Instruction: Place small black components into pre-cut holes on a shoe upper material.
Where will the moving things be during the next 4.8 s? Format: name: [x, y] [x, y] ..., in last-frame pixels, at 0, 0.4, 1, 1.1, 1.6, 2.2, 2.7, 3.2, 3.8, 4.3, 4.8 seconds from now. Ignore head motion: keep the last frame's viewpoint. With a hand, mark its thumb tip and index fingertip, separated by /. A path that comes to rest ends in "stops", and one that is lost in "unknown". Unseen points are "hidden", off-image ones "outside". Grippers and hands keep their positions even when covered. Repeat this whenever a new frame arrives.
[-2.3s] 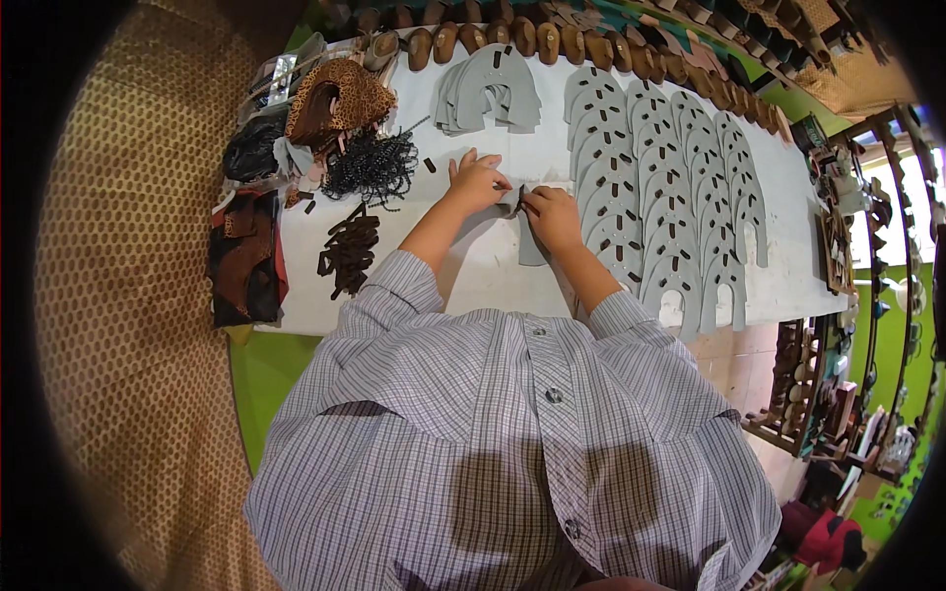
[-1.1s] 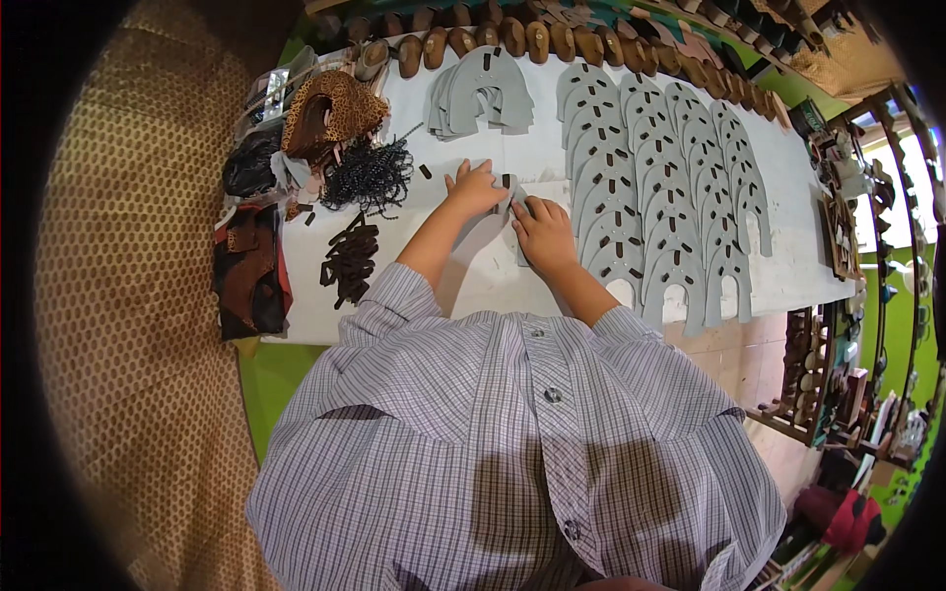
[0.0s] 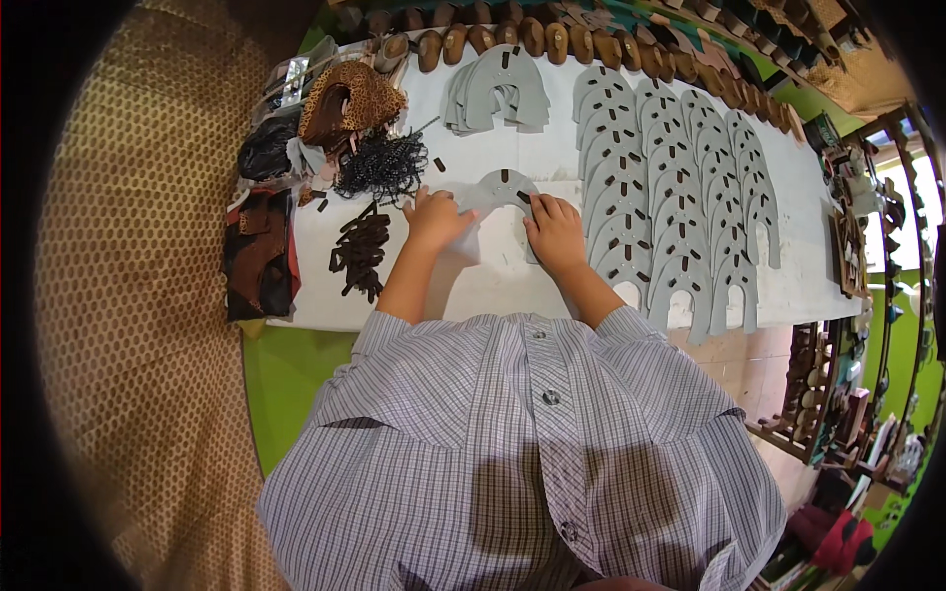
small black strip: hidden hidden hidden hidden hidden hidden [393, 229] [438, 226] [491, 215] [488, 198] [491, 200]
left hand: [478, 219]/[451, 211] [484, 235]/[460, 199] [513, 281]/[490, 241] [513, 284]/[492, 245] [507, 302]/[497, 267] [466, 333]/[465, 304] [426, 320]/[433, 313] [436, 236]/[441, 232] [484, 221]/[492, 212] [482, 206]/[478, 204] [485, 209]/[488, 201]
right hand: [528, 220]/[536, 194] [529, 222]/[537, 193] [523, 280]/[536, 245] [523, 286]/[535, 251] [513, 311]/[536, 269] [453, 275]/[467, 266] [397, 237]/[399, 232] [445, 237]/[448, 237] [495, 231]/[491, 219] [526, 198]/[523, 188] [509, 193]/[511, 171]

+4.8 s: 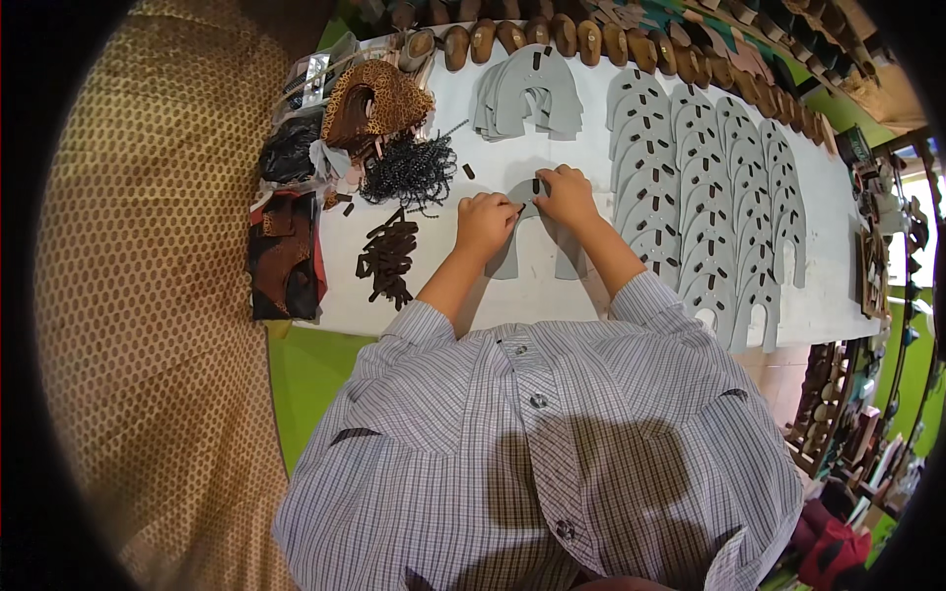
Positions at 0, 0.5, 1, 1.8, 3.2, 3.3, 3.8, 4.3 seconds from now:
left hand: [514, 217]/[517, 209] [518, 219]/[522, 213] [518, 218]/[521, 214] [511, 220]/[519, 213] [513, 225]/[516, 209] [511, 231]/[510, 207] [528, 243]/[518, 209] [529, 242]/[523, 206]
right hand: [539, 200]/[541, 177] [531, 206]/[538, 195] [523, 199]/[538, 201] [532, 199]/[531, 197] [540, 187]/[546, 173] [553, 184]/[554, 172] [559, 231]/[557, 213] [555, 231]/[559, 203]

